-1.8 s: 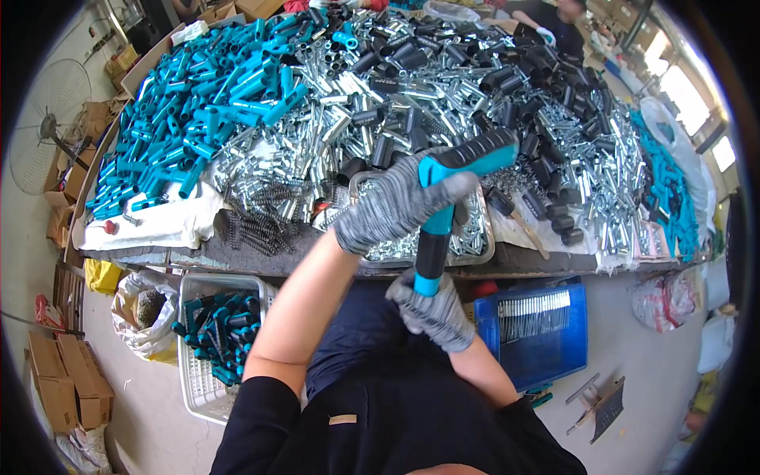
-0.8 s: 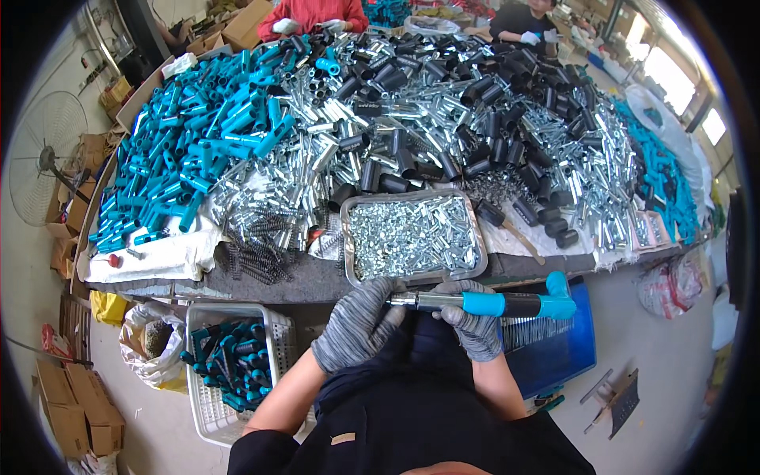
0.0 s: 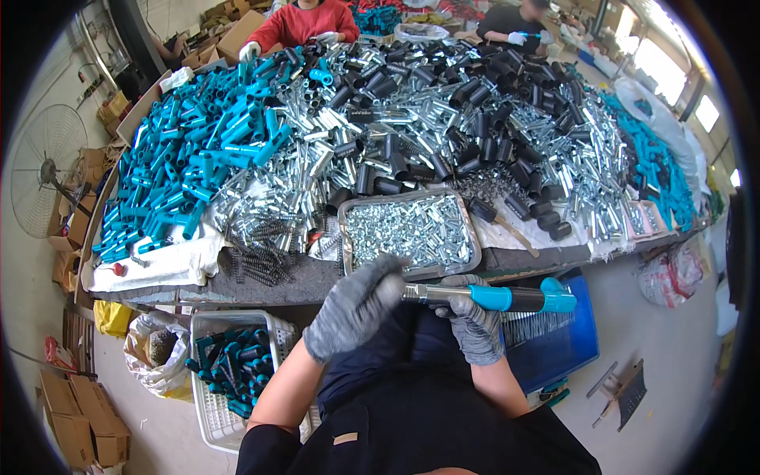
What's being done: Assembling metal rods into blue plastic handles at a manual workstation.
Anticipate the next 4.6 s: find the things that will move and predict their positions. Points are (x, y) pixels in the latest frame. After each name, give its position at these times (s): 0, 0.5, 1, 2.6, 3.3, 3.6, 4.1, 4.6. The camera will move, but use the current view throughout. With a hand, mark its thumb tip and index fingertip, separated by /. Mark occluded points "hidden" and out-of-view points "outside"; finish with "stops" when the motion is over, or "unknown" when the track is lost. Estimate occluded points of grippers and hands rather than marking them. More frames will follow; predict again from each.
teal and black handle with metal shaft: (511, 299) (512, 293) (512, 288) (486, 246) (411, 319) (409, 323) (396, 322) (386, 324)
left hand: (408, 291)/(405, 262) (422, 301)/(419, 262) (423, 294)/(422, 273) (421, 334)/(408, 332) (381, 299)/(385, 294) (366, 300)/(364, 289) unknown
right hand: (457, 300)/(447, 281) (462, 291)/(451, 278) (468, 280)/(454, 270) (426, 307)/(436, 300) (443, 338)/(443, 317) (415, 332)/(423, 323) (397, 332)/(406, 323) (378, 329)/(387, 320)

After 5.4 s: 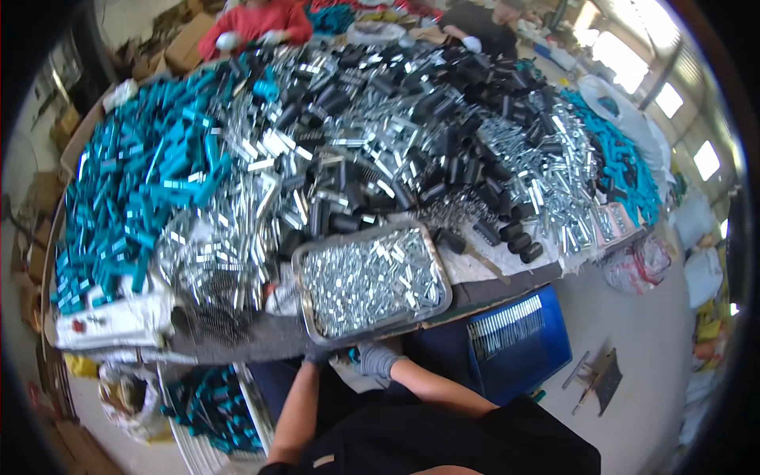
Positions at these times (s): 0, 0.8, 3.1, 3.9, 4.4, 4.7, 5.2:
teal and black handle with metal shaft: (351, 354) (375, 356) hidden hidden hidden hidden hidden
left hand: (341, 329)/(320, 306) (347, 329)/(330, 311) (421, 382)/(411, 371) (345, 342)/(344, 338) (350, 347)/(345, 330) (346, 347)/(333, 330) (367, 354)/(374, 329)
right hand: (347, 358)/(351, 342) (377, 365)/(389, 358) (408, 370)/(398, 367) (371, 325)/(379, 314) (381, 322)/(381, 317) (378, 326)/(370, 329) (346, 361)/(355, 348)

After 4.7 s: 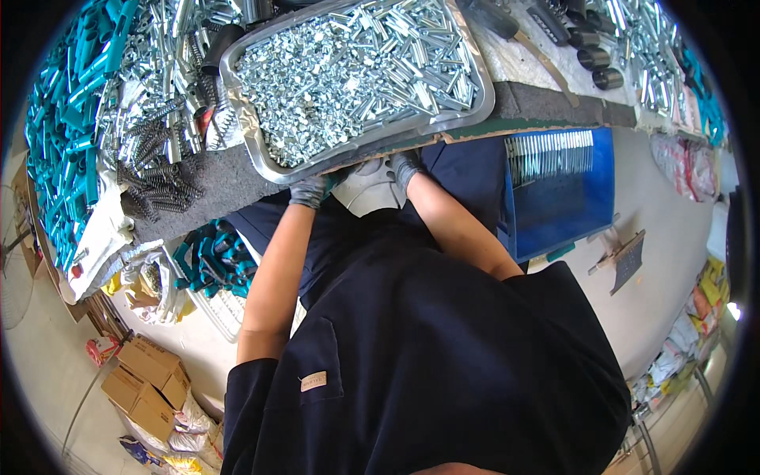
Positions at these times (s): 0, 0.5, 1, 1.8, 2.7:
left hand: (353, 168)/(336, 147) (377, 181)/(385, 146) (363, 148)/(379, 135) (354, 162)/(369, 153) (370, 168)/(385, 161)
right hand: (397, 135)/(388, 138) (350, 189)/(365, 169) (358, 182)/(374, 169) (354, 182)/(373, 170) (359, 188)/(369, 175)

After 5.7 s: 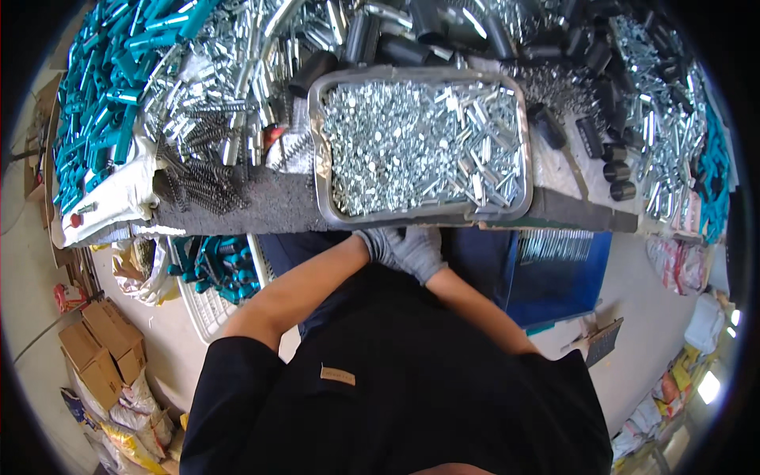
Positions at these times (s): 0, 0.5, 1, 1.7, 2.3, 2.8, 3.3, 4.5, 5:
teal and black handle with metal shaft: hidden hidden hidden hidden hidden hidden hidden (167, 338) (221, 246)
left hand: (412, 229)/(422, 223) (413, 243)/(427, 222) (433, 255)/(427, 231) (369, 214)/(358, 203) (365, 208)/(358, 186) (421, 239)/(437, 210) (420, 245)/(435, 218) (155, 349)/(148, 320) (218, 243)/(214, 240)
right hand: (382, 227)/(396, 215) (388, 227)/(400, 220) (433, 199)/(419, 193) (415, 195)/(408, 203) (410, 200)/(400, 206) (377, 235)/(390, 218) (368, 230)/(377, 204) (384, 199)/(366, 206) (430, 202)/(411, 202)

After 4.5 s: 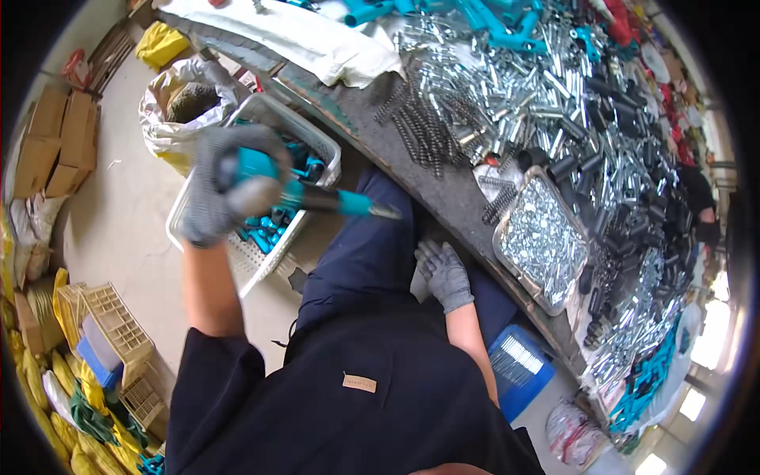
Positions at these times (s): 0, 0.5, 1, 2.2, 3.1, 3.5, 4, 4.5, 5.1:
teal and black handle with metal shaft: (297, 194) (261, 166) hidden hidden hidden hidden hidden hidden hidden
shiny metal tube: hidden hidden hidden hidden hidden (567, 176) (591, 209) (566, 241) (536, 274)
left hand: (271, 189)/(279, 153) (264, 162)/(259, 156) (254, 127)/(259, 120) (353, 196)/(331, 167) (532, 109)/(516, 74) (571, 201)/(563, 175) (595, 230)/(577, 241) (557, 272)/(551, 271) (531, 284)/(535, 262)
right hand: (447, 246)/(428, 240) (460, 271)/(446, 262) (473, 279)/(457, 270) outside/(512, 437) (580, 292)/(572, 285) (586, 303)/(578, 294) (518, 286)/(515, 271) (545, 286)/(519, 277) (574, 273)/(559, 260)

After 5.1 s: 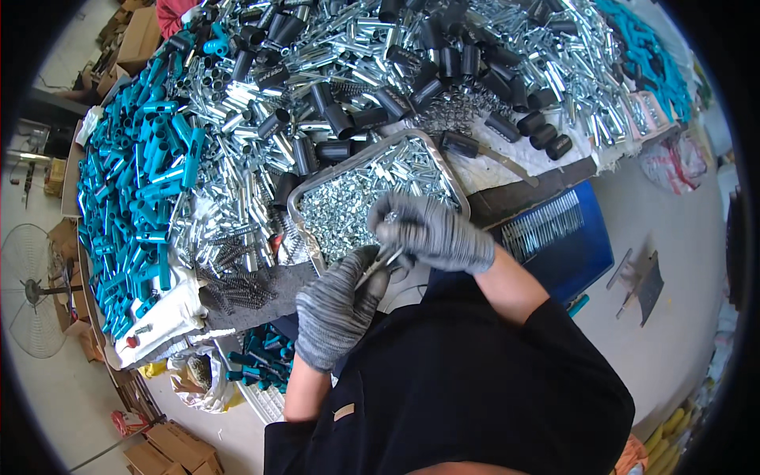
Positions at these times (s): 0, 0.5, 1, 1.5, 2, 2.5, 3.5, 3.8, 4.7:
shiny metal tube: (378, 264) (361, 268) (364, 259) (360, 258) (354, 241) (382, 260) (360, 220) (360, 218) (390, 238)
steel rod: hidden hidden hidden hidden hidden hidden hidden (556, 217) (426, 214)
left hand: (381, 279)/(368, 256) (360, 279)/(355, 269) (360, 274)/(355, 264) (361, 271)/(353, 263) (353, 258)/(350, 250) (411, 273)/(382, 234) (355, 231)/(363, 229) (358, 229)/(364, 229) (406, 249)/(396, 238)
right hand: (384, 232)/(375, 231) (438, 59)/(449, 58) (482, 47)/(478, 47) (435, 105)/(442, 98) (427, 145)/(413, 132) (416, 248)/(403, 229) (553, 219)/(556, 216) (548, 216)/(554, 213) (437, 214)/(418, 217)

